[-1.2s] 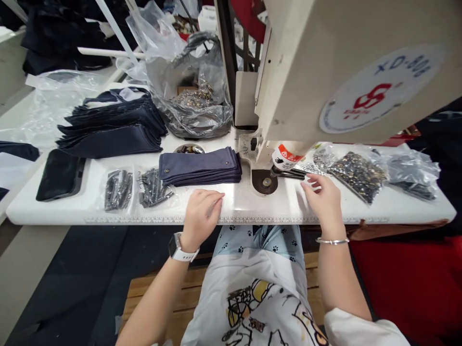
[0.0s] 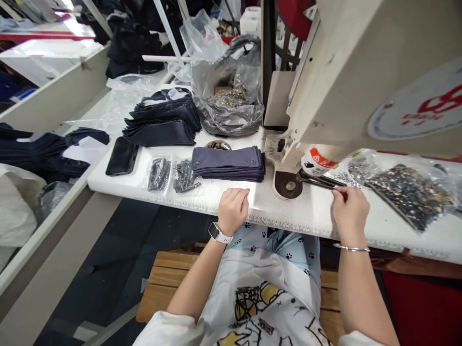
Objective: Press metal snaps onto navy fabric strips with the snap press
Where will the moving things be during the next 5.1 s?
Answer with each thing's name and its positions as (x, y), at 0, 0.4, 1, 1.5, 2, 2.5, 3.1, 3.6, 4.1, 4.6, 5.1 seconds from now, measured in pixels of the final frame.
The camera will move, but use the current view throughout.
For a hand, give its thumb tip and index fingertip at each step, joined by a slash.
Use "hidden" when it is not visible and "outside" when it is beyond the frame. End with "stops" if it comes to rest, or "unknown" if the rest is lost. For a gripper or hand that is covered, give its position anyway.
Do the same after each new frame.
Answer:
small metal snap cap: hidden hidden hidden hidden hidden (430, 183) (295, 183) (288, 184) stops
left hand: (246, 197)/(251, 192) (245, 197)/(251, 192) (245, 198)/(251, 192) (245, 198)/(251, 192) (246, 197)/(252, 190) (247, 197)/(252, 192) (245, 198)/(251, 193) (246, 200)/(253, 195) (146, 142)/(134, 130) (137, 137)/(130, 133) (149, 135)/(141, 115)
right hand: (336, 190)/(334, 192) (321, 188)/(320, 185) (300, 184)/(302, 179) (303, 182)/(298, 174) (433, 194)/(418, 186) (434, 185)/(427, 182) (297, 185)/(294, 186) (296, 191)/(288, 182) (323, 206)/(323, 195) (323, 205)/(321, 196) (187, 204)/(179, 208)

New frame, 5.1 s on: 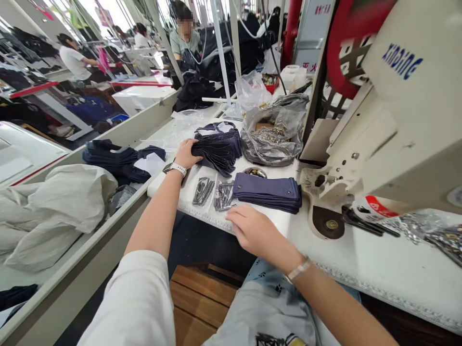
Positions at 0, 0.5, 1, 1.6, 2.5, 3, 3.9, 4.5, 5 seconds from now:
stack of plain navy fabric strips: (215, 154) (208, 151) (207, 152) (209, 156) (208, 156) (210, 154) (209, 152) (209, 154) (204, 161)
left hand: (202, 158)/(200, 143) (202, 159)/(193, 145) (200, 156)/(191, 151) (201, 160)/(189, 150) (202, 160)/(191, 147) (203, 158)/(197, 147) (202, 158)/(198, 141) (200, 159)/(184, 136) (195, 165)/(183, 157)
right hand: (233, 225)/(225, 227) (226, 163)/(229, 144) (226, 156)/(235, 143) (228, 156)/(236, 148) (223, 157)/(236, 149) (223, 154)/(234, 147) (223, 157)/(241, 132) (223, 156)/(239, 130) (228, 161)/(225, 154)

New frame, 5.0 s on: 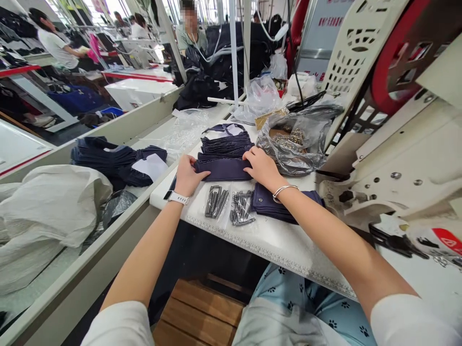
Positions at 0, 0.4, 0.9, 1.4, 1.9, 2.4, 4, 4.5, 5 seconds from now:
plain navy fabric strip: hidden hidden hidden hidden (224, 176) (225, 169) (229, 160) (298, 324) outside
left hand: (208, 172)/(196, 163) (206, 168)/(196, 163) (205, 170)/(199, 168) (202, 173)/(199, 164) (205, 175)/(199, 169) (204, 171)/(201, 162) (206, 167)/(196, 157) (263, 291)/(256, 289) outside
right hand: (246, 169)/(243, 161) (250, 163)/(247, 155) (246, 164)/(249, 163) (242, 169)/(246, 168) (244, 177)/(244, 174) (242, 171)/(244, 169) unknown

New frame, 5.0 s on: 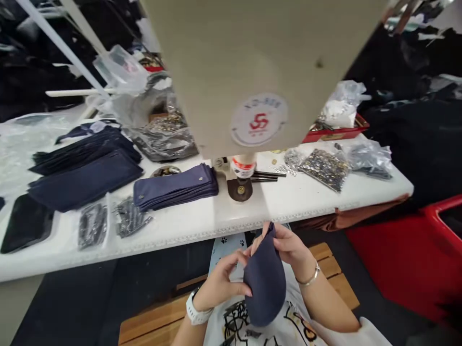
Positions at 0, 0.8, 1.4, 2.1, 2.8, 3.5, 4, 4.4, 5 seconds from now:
plain navy fabric strip: (265, 279) (216, 243) (218, 239) (218, 239) (219, 239) (219, 239) (216, 241) (237, 239) (250, 230)
left hand: (251, 290)/(246, 269) (226, 231)/(222, 233) (222, 228)/(217, 230) (222, 230)/(218, 231) (222, 230)/(217, 232) (221, 230)/(217, 232) (221, 232)/(218, 235) (245, 233)/(240, 236) (247, 222)/(233, 225)
right hand: (272, 240)/(265, 239) (277, 186)/(276, 181) (285, 181)/(280, 179) (245, 185)/(241, 179) (269, 180)/(265, 177) (254, 190)/(247, 182) (247, 189)/(244, 183) (242, 243)/(242, 229) (248, 222)/(266, 220)

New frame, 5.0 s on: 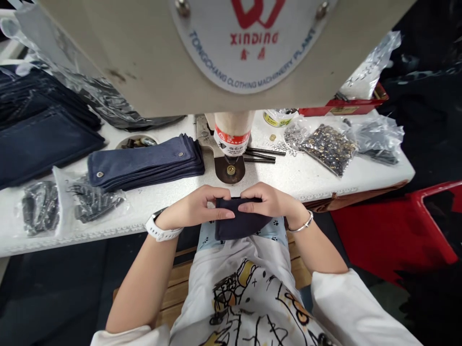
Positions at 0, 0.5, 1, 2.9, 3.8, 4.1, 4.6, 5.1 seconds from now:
plain navy fabric strip: (238, 219) (233, 199) (236, 197) (244, 173) stops
left hand: (235, 211)/(219, 212) (233, 186)/(221, 194) (228, 184)/(225, 189) (222, 159)/(223, 155) (220, 158)/(229, 154) (221, 156)/(228, 154) stops
right hand: (236, 211)/(258, 208) (233, 193)/(243, 195) (232, 192)/(241, 195) unknown

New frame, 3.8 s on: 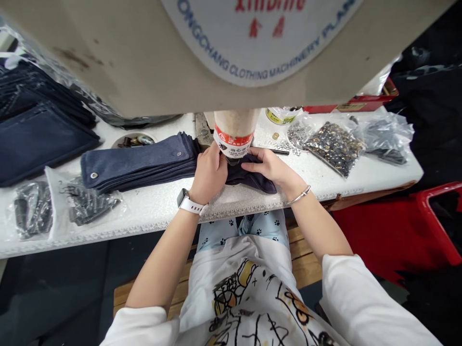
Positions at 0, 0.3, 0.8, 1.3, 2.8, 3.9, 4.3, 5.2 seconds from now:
left hand: (221, 158)/(229, 154) (222, 156)/(229, 154) (223, 156)/(226, 157) (225, 154)/(228, 155) (235, 175)/(228, 168) stops
right hand: (239, 166)/(237, 163) (240, 166)/(236, 160) (239, 167)/(237, 165) (240, 166)/(239, 163) (241, 164)/(235, 164) (233, 177)/(234, 151) (235, 170)/(237, 151) (236, 172)/(232, 164)

